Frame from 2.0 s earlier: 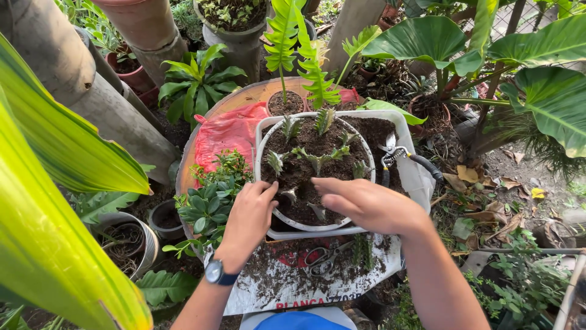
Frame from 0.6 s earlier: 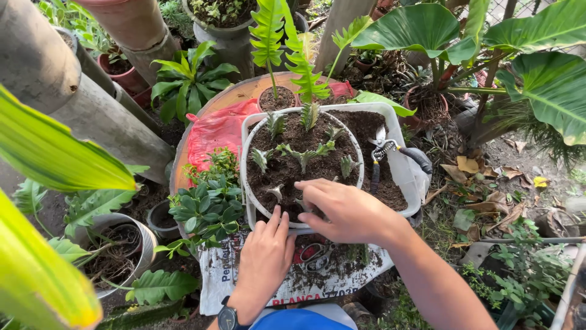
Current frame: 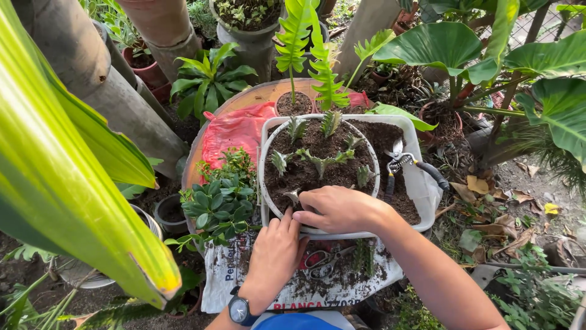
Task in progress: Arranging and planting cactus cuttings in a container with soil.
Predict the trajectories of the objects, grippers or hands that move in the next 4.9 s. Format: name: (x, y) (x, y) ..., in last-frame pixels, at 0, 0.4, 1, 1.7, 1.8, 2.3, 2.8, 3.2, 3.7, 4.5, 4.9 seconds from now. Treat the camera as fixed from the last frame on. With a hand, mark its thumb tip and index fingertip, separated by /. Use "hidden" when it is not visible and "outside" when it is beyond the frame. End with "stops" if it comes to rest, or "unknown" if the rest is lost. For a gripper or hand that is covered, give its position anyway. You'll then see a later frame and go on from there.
left hand: (304, 240)/(294, 216) (303, 238)/(295, 225) (296, 238)/(290, 220) (285, 217)/(277, 212) (284, 217)/(279, 205) (263, 133)/(269, 129) (275, 133)/(275, 140) (278, 136)/(277, 144) (271, 127)/(270, 135) (272, 115)/(274, 118) (272, 115)/(272, 114)
right hand: (297, 219)/(313, 213) (293, 216)/(312, 219) (304, 200)/(314, 204) (298, 188)/(315, 202) (307, 189)/(321, 200) (299, 128)/(299, 141) (291, 126)/(298, 145) (293, 129)/(299, 150) (270, 84)/(297, 109) (254, 115)/(275, 121) (254, 118)/(273, 127)

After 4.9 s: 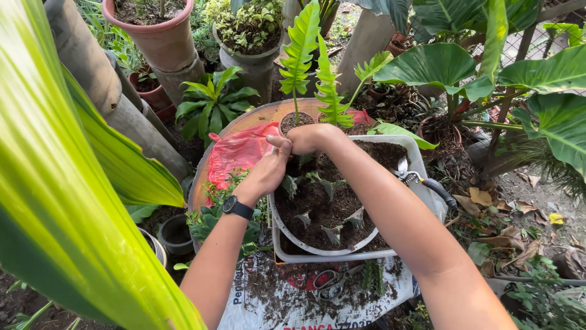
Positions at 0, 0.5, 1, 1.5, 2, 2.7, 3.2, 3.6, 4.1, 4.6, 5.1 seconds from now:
left hand: (287, 142)/(285, 139) (285, 146)/(290, 148) (277, 143)/(287, 150) (271, 179)/(275, 166) (286, 187)/(281, 169) (284, 187)/(276, 168) (287, 187)/(279, 167) stops
right hand: (268, 143)/(285, 151) (345, 145)/(343, 141) (401, 173)/(378, 175) (394, 169)/(358, 181) (400, 181)/(379, 176) (341, 209)/(339, 202) (342, 211)/(342, 210) (344, 211)/(343, 207) (318, 221)/(308, 204) (313, 219)/(314, 211) (349, 203)/(328, 192)

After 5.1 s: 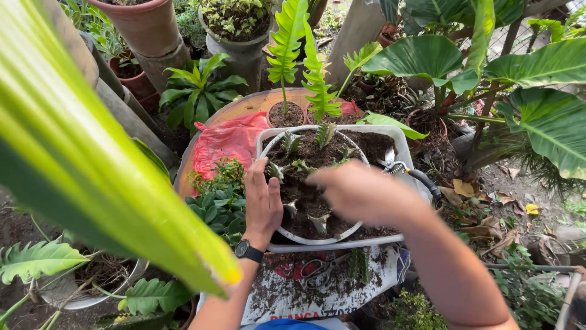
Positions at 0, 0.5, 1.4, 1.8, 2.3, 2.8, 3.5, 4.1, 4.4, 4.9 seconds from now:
right hand: (334, 191)/(314, 180) (289, 154)/(306, 164) (283, 147)/(307, 168) (282, 146)/(302, 166) (278, 79)/(304, 109) (259, 102)/(282, 119) (298, 64)/(305, 93) (325, 103)/(323, 133) (319, 105)/(321, 134) (333, 103)/(332, 134)

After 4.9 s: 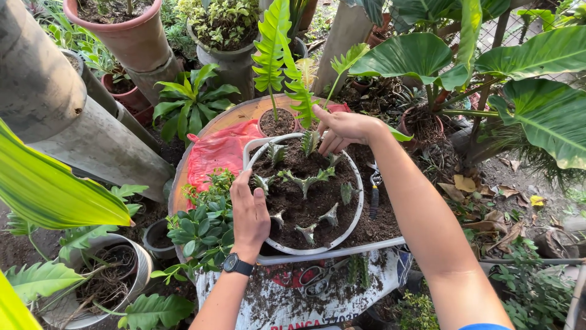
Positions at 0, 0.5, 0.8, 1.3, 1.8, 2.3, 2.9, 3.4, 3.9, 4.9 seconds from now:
round white pot of soil with cactus cuttings: (305, 193) (305, 193) (305, 193) (305, 193) (305, 193) (297, 189) (300, 180) (299, 185) (301, 182) (302, 188)
left hand: (258, 189)/(249, 170) (259, 189)/(249, 171) (260, 189)/(249, 172) (262, 189)/(250, 171) (258, 189)/(250, 170) (239, 190)/(236, 189) (237, 188)/(236, 179) (242, 193)/(236, 183) (241, 197)/(236, 183) (239, 198)/(225, 185)
right hand: (317, 106)/(321, 137) (314, 113)/(319, 139) (313, 91)/(300, 122) (290, 99)/(289, 138) (357, 119)/(345, 119) (356, 172)/(354, 169) (355, 167)/(355, 164) (353, 174)/(346, 173) (357, 172)/(349, 170) (355, 177)/(351, 181)

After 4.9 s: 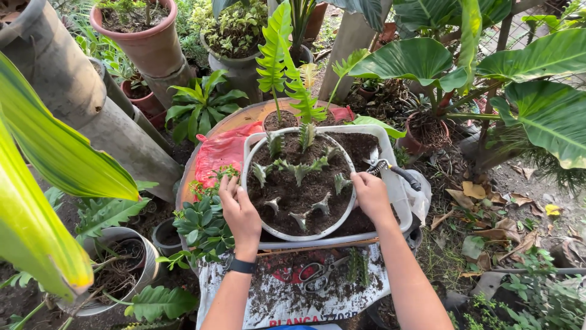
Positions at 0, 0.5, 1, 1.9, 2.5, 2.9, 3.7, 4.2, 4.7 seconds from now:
round white pot of soil with cactus cuttings: (299, 183) (298, 184) (300, 185) (299, 186) (299, 186) (298, 187) (282, 188) (284, 185) (286, 185)
left hand: (237, 188)/(226, 175) (242, 191)/(235, 183) (243, 192)/(231, 177) (243, 189)/(240, 177) (237, 192)/(236, 180) (236, 193)/(236, 181) (234, 197)/(230, 175) (230, 194)/(227, 174) (226, 188)/(227, 171)
right hand: (353, 177)/(349, 181) (353, 176)/(350, 173) (359, 174)/(354, 180) (356, 177)/(352, 171) (358, 174)/(354, 171) (367, 185)/(369, 180) (344, 194)/(347, 201) (347, 190)/(349, 197) (343, 198)/(346, 201)

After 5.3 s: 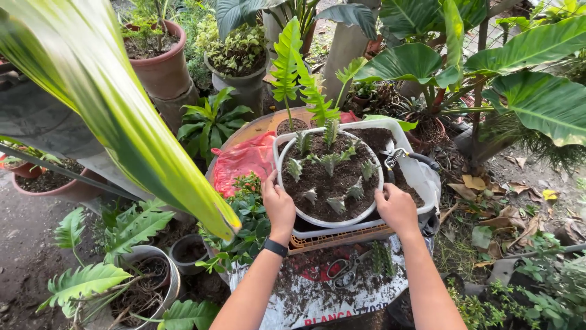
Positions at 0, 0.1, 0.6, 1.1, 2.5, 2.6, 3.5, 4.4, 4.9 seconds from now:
round white pot of soil with cactus cuttings: (330, 177) (331, 175) (330, 180) (329, 181) (199, 150) (197, 142) hidden (200, 164) (216, 156)
left hand: (276, 185)/(276, 172) (276, 182)/(275, 170) (281, 157)/(280, 153) (293, 150)/(285, 157) (138, 127)/(141, 129) (142, 121)/(145, 120) (230, 82)/(235, 84) (176, 171)/(183, 168) (203, 174)/(210, 156)
right hand: (377, 190)/(380, 188) (377, 193)/(380, 188) (374, 198)/(377, 197) (373, 202)/(377, 195) (250, 155)/(248, 148) (248, 148)/(248, 142) (294, 100)/(297, 101) (245, 154)/(245, 158) (228, 186)/(232, 185)

